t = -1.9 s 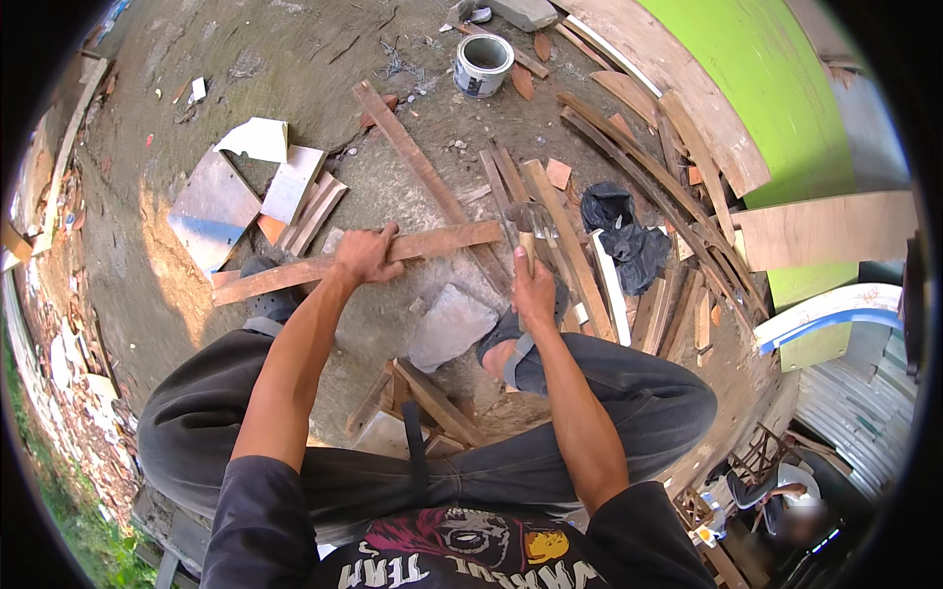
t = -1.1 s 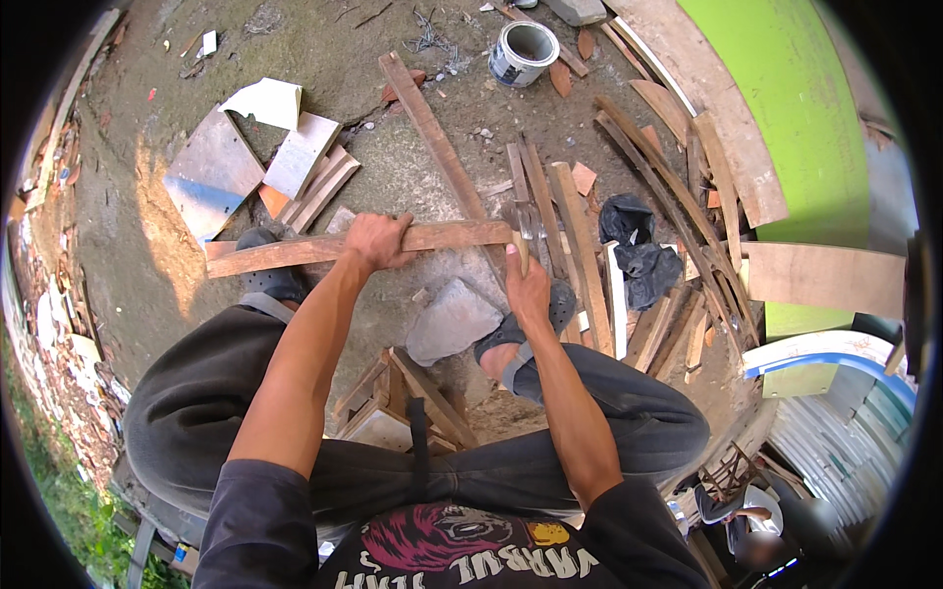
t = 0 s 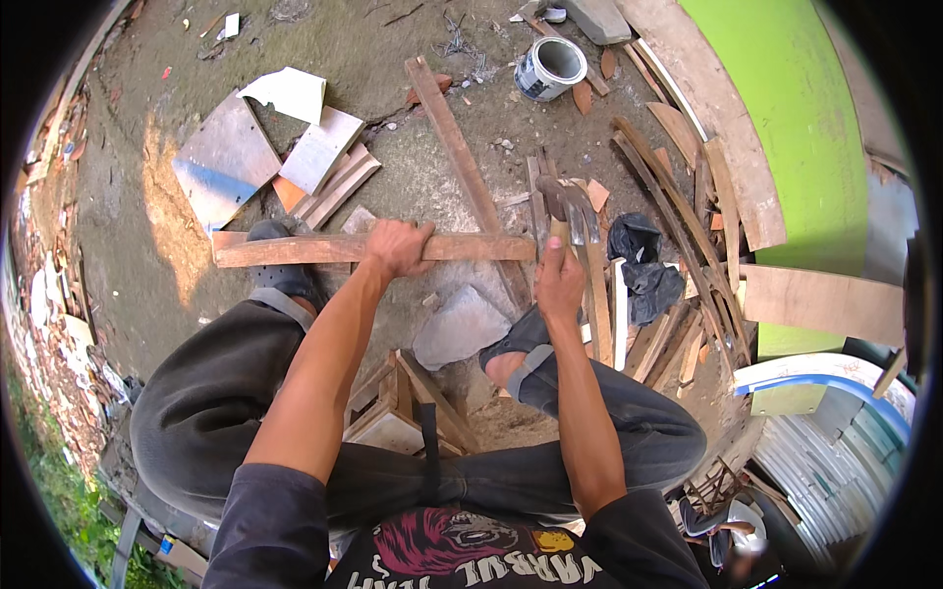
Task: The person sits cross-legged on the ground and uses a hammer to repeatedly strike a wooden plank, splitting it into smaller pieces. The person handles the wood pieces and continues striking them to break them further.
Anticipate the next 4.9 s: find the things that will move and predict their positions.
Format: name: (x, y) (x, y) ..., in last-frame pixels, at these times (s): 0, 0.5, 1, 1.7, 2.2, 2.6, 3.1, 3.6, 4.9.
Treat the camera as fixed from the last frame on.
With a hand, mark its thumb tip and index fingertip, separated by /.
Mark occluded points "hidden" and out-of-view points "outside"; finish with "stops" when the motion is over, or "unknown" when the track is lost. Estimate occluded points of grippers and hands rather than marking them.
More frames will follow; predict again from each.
claw hammer with wooden handle: (560, 231) (575, 239) (551, 248) (542, 264) (537, 263) (575, 260) (573, 292) (626, 348) (570, 271)
long thick wooden plank: (374, 247) (376, 248) (375, 250) (382, 252) (379, 252) (382, 251) (385, 264) (384, 252) (365, 245)
left hand: (430, 264)/(422, 233) (431, 266)/(422, 234) (429, 268)/(421, 238) (430, 270)/(425, 241) (429, 269)/(425, 239) (425, 269)/(424, 239) (426, 283)/(425, 246) (407, 266)/(420, 233) (395, 254)/(400, 219)
right hand: (548, 242)/(541, 262) (578, 244)/(559, 278) (568, 246)/(536, 277) (556, 254)/(536, 288) (542, 254)/(523, 285) (563, 264)/(549, 287) (571, 286)/(551, 310) (613, 355)/(598, 367) (548, 286)/(540, 303)

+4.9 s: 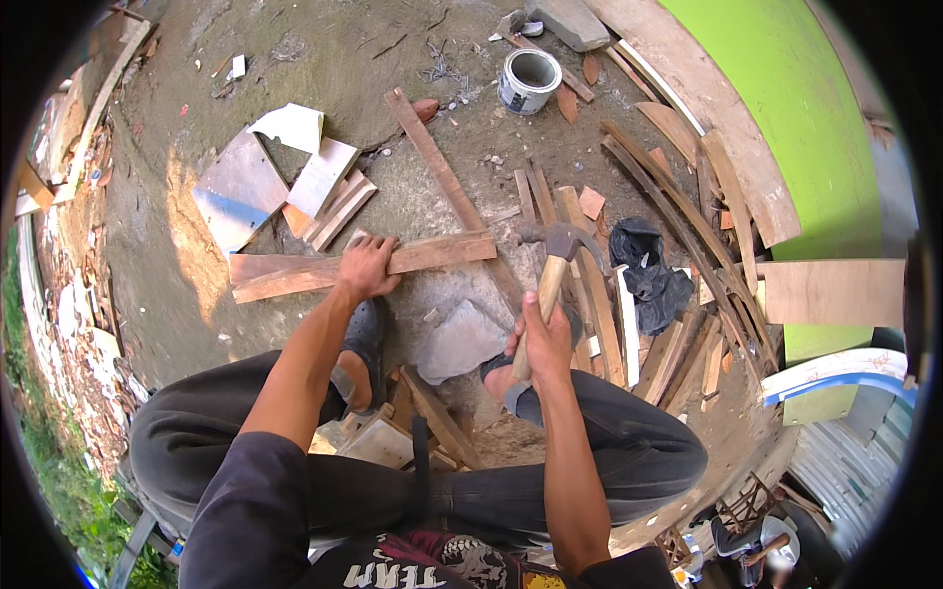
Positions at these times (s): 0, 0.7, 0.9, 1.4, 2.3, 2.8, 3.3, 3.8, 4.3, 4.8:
claw hammer with wooden handle: (553, 275) (525, 241) (507, 250) (545, 238) (474, 251) (524, 239) (509, 263) (493, 248) (597, 283) (523, 234)
left hand: (395, 273)/(397, 239) (400, 275)/(395, 250) (402, 275)/(396, 250) (403, 276)/(396, 252) (407, 275)/(399, 251) (408, 277)/(397, 252) (406, 276)/(396, 253) (411, 276)/(398, 253) (412, 264)/(387, 221) (391, 223)/(379, 250)
right hand: (529, 291)/(526, 310) (503, 258)/(507, 272) (490, 265)/(497, 278) (507, 256)/(514, 270) (460, 270)/(466, 283) (504, 264)/(517, 269) (481, 276)/(493, 281) (484, 275)/(495, 281) (578, 319)/(594, 319) (532, 263)/(535, 254)

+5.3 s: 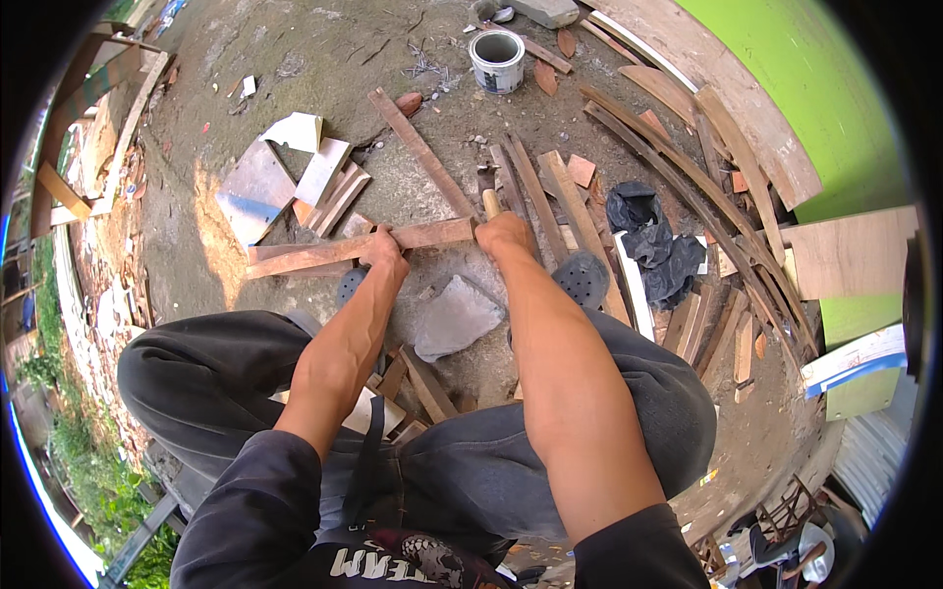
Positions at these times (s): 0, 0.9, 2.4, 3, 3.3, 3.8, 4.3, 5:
claw hammer with wooden handle: (491, 205) (516, 248) (485, 278) (453, 279) (443, 276) (454, 271) (473, 287) (470, 289)
long thick wooden plank: (361, 246) (362, 206) (366, 182) (349, 181) (339, 184) (340, 178) (355, 176) (356, 191)
left hand: (379, 224)/(380, 236) (379, 232)/(357, 221) (386, 209)/(361, 200) (365, 197)/(342, 198) (356, 202)/(344, 204) (358, 209)/(345, 214) (375, 198)/(365, 207) (378, 224)/(378, 236)
right hand: (487, 229)/(493, 234) (513, 274)/(534, 276) (477, 301)/(499, 306) (443, 300)/(462, 308) (442, 299)/(459, 304) (442, 296)/(457, 315) (457, 307)/(470, 322) (457, 308)/(468, 325)

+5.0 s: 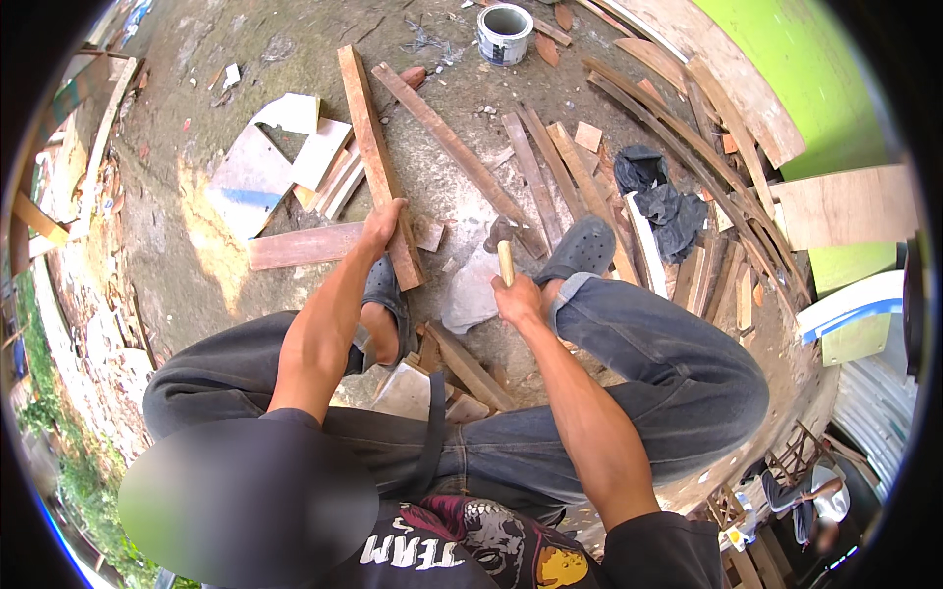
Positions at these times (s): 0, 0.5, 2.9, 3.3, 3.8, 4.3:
claw hammer with wooden handle: (504, 258) (484, 256) (447, 249) (447, 247) (467, 235) (481, 249)
long thick wooden plank: (377, 168) (373, 146) (382, 151) stops
left hand: (404, 199)/(400, 212) (399, 168)/(386, 199) (398, 184)/(398, 204) (399, 178)/(399, 199) stops
right hand: (492, 277)/(503, 293) (478, 280)/(494, 286) (449, 262)/(459, 264) (447, 265)/(458, 265) (458, 253)/(466, 257) (459, 263)/(461, 270)

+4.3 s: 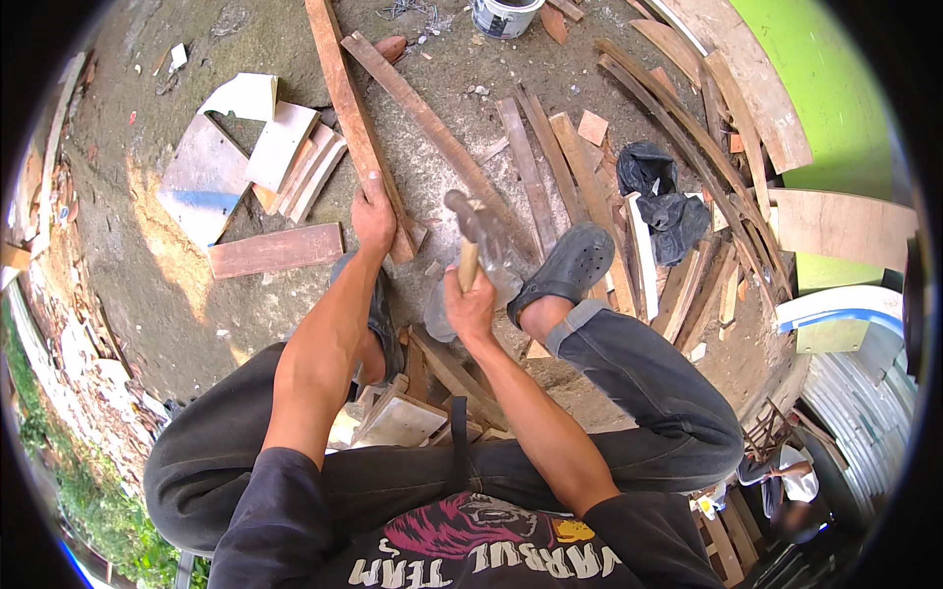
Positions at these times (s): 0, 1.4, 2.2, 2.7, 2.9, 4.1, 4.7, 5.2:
claw hammer with wooden handle: (470, 256) (551, 313) (531, 317) (534, 320) (524, 311) (446, 218) (455, 250) (458, 220)
long thick wooden plank: (355, 130) (342, 135) (333, 133) (346, 129) (344, 130) (363, 145) (361, 146) (351, 149)
left hand: (376, 173)/(368, 188) (365, 226)/(354, 207) (375, 264)/(369, 228) (359, 183)/(352, 195) (372, 187)/(357, 196) (393, 169)/(371, 177) (389, 169)/(367, 176) (362, 179)/(361, 183)
right hand: (445, 273)/(447, 278) (558, 351)/(578, 342) (548, 353)/(566, 340) (542, 354)/(565, 346) (538, 341)/(554, 341) (444, 244)/(458, 234) (463, 274)/(472, 260) (451, 248)/(461, 242)

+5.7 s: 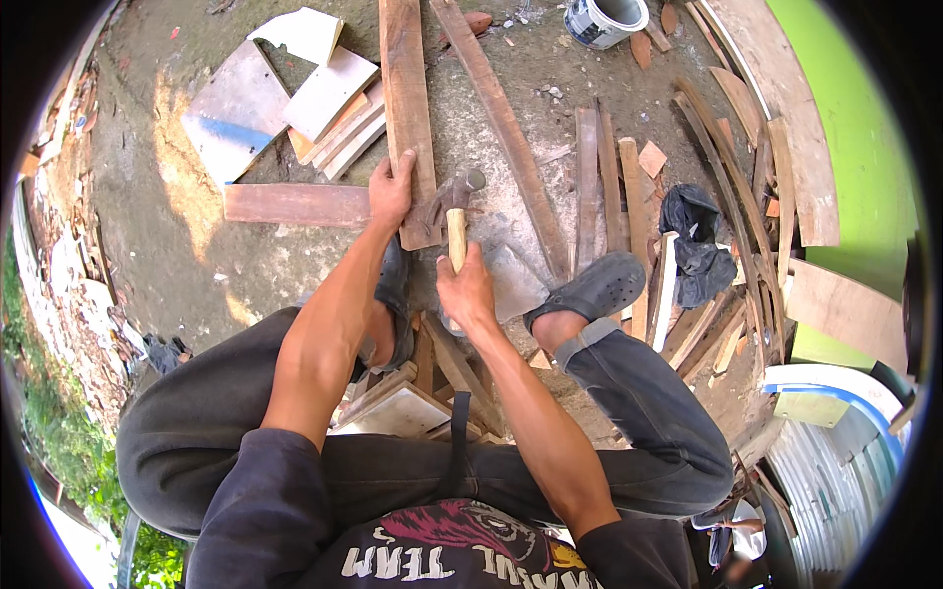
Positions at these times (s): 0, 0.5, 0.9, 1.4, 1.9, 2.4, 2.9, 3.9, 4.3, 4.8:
claw hammer with wooden handle: (455, 227) (462, 237) (469, 215) (478, 210) (497, 231) (509, 241) (478, 245) (496, 244) stops
long thick wooden plank: (408, 118) (411, 118) (416, 114) (420, 117) (421, 111) (420, 99) (433, 102) (424, 101) stops
left hand: (410, 153)/(408, 158) (426, 151)/(409, 156) (434, 150)/(412, 154) (438, 148)/(412, 152) (447, 144)/(415, 146) (446, 136)/(423, 145) (439, 133)/(422, 139) (436, 134)/(415, 137) stops
right hand: (448, 254)/(461, 254) (457, 263)/(470, 258) (462, 247)/(476, 245) (477, 247)/(488, 231) (499, 263)/(507, 260) (496, 268)/(510, 262) (471, 258)/(484, 264) (483, 260)/(484, 271) (472, 258)/(477, 268) (481, 265)/(485, 272)

